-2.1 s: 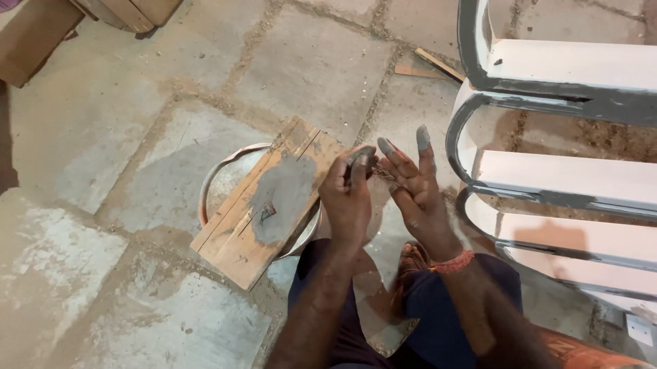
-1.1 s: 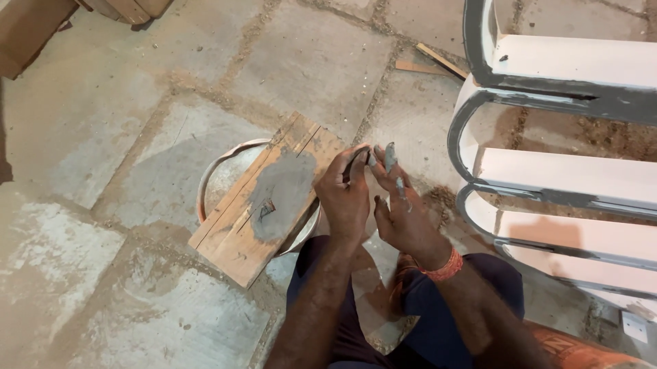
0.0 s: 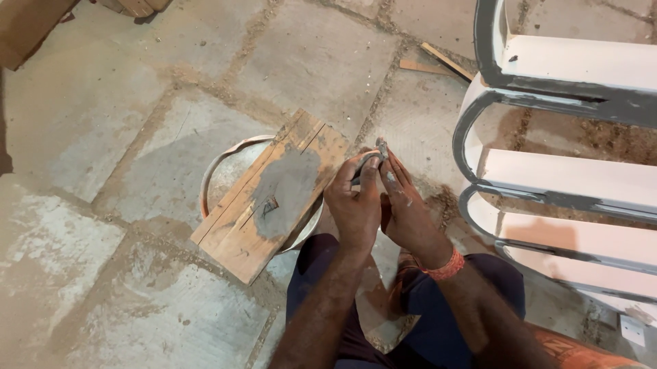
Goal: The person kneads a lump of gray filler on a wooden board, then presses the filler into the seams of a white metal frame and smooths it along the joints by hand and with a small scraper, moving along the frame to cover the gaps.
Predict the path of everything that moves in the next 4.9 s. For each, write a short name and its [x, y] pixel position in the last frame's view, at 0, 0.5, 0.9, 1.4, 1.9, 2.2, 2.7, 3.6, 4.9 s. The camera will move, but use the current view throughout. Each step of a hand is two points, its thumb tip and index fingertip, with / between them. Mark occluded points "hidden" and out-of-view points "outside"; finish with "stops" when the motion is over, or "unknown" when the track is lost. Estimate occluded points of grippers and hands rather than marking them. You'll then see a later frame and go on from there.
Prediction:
left hand: [372, 160]/[374, 153] [363, 156]/[367, 151] [371, 162]/[373, 153] [358, 155]/[364, 151] [360, 158]/[364, 153] [355, 159]/[359, 159] [355, 159]/[364, 151] [367, 168]/[373, 155] [367, 161]/[374, 152]
right hand: [388, 202]/[380, 155] [386, 201]/[377, 159] [387, 201]/[376, 155] [386, 202]/[377, 158] [382, 204]/[368, 163] [386, 202]/[367, 167] [378, 200]/[384, 153] [378, 205]/[376, 156] [373, 208]/[380, 161]

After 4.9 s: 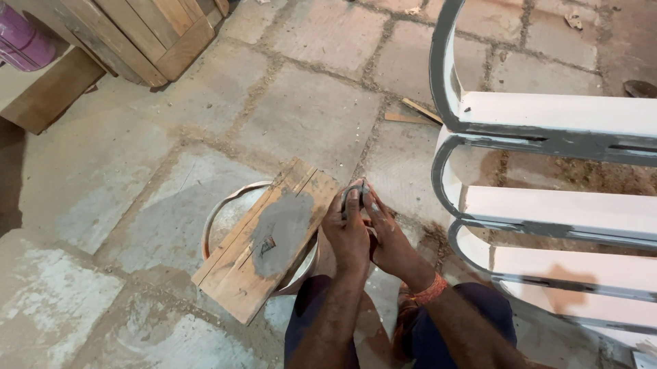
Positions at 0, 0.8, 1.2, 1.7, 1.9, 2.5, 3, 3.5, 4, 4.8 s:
right hand: [364, 236]/[364, 191] [370, 233]/[354, 198] [369, 231]/[366, 191] [372, 229]/[353, 199] [375, 231]/[368, 192] [365, 235]/[367, 186] [373, 234]/[370, 192] [402, 190]/[402, 192] [405, 191]/[404, 190] [409, 190]/[401, 184]

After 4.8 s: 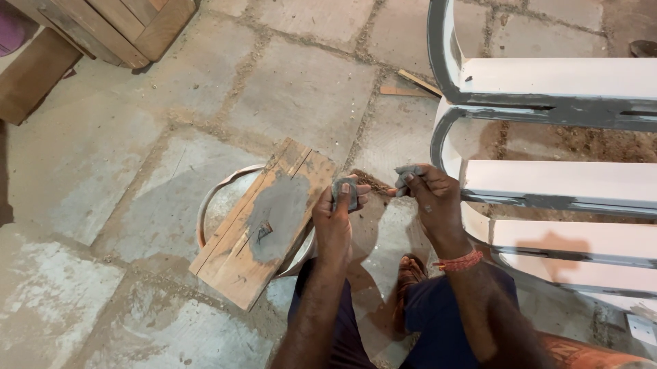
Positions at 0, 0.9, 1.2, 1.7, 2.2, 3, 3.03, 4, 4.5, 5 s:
small filler-coated scraper: [346, 194] [348, 197] [348, 197] [347, 195] [364, 197] [370, 199] [370, 199] [379, 192] [375, 193] [377, 197]
left hand: [346, 186]/[354, 178] [349, 188]/[357, 180] [347, 189]/[356, 182] [348, 188]/[351, 186] [362, 189]/[364, 196] [364, 193]/[365, 194] [363, 193]/[365, 194] [364, 195]/[369, 195] [361, 204]/[356, 204] [361, 204]/[356, 204]
right hand: [408, 177]/[400, 172] [416, 167]/[424, 187] [398, 178]/[402, 178] [400, 178]/[391, 168] [376, 196]/[376, 194] [374, 199]/[376, 194] [375, 198]/[378, 196] [380, 194]/[383, 196] [377, 196]/[376, 174] [386, 187]/[387, 183]

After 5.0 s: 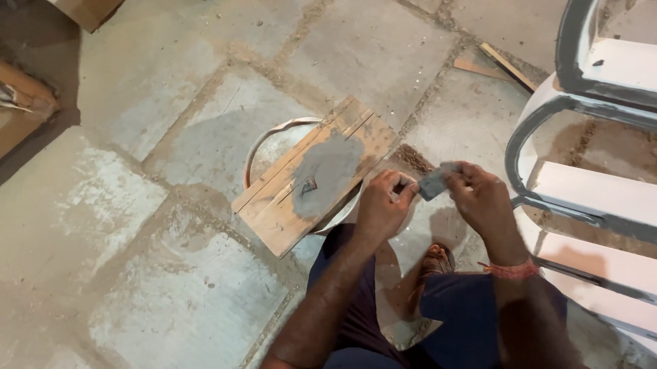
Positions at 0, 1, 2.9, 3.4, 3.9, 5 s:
small filler-coated scraper: [434, 183] [439, 171] hidden hidden [382, 193] [320, 182]
wooden mixing board: [314, 176] [319, 167] hidden hidden [309, 173] [322, 159]
left hand: [417, 187]/[411, 186] [281, 186]/[255, 170] unknown
right hand: [448, 175]/[448, 170] [443, 174]/[442, 162] [403, 201]/[404, 194] [400, 193]/[404, 188] [387, 200]/[381, 180] [330, 185]/[324, 187]

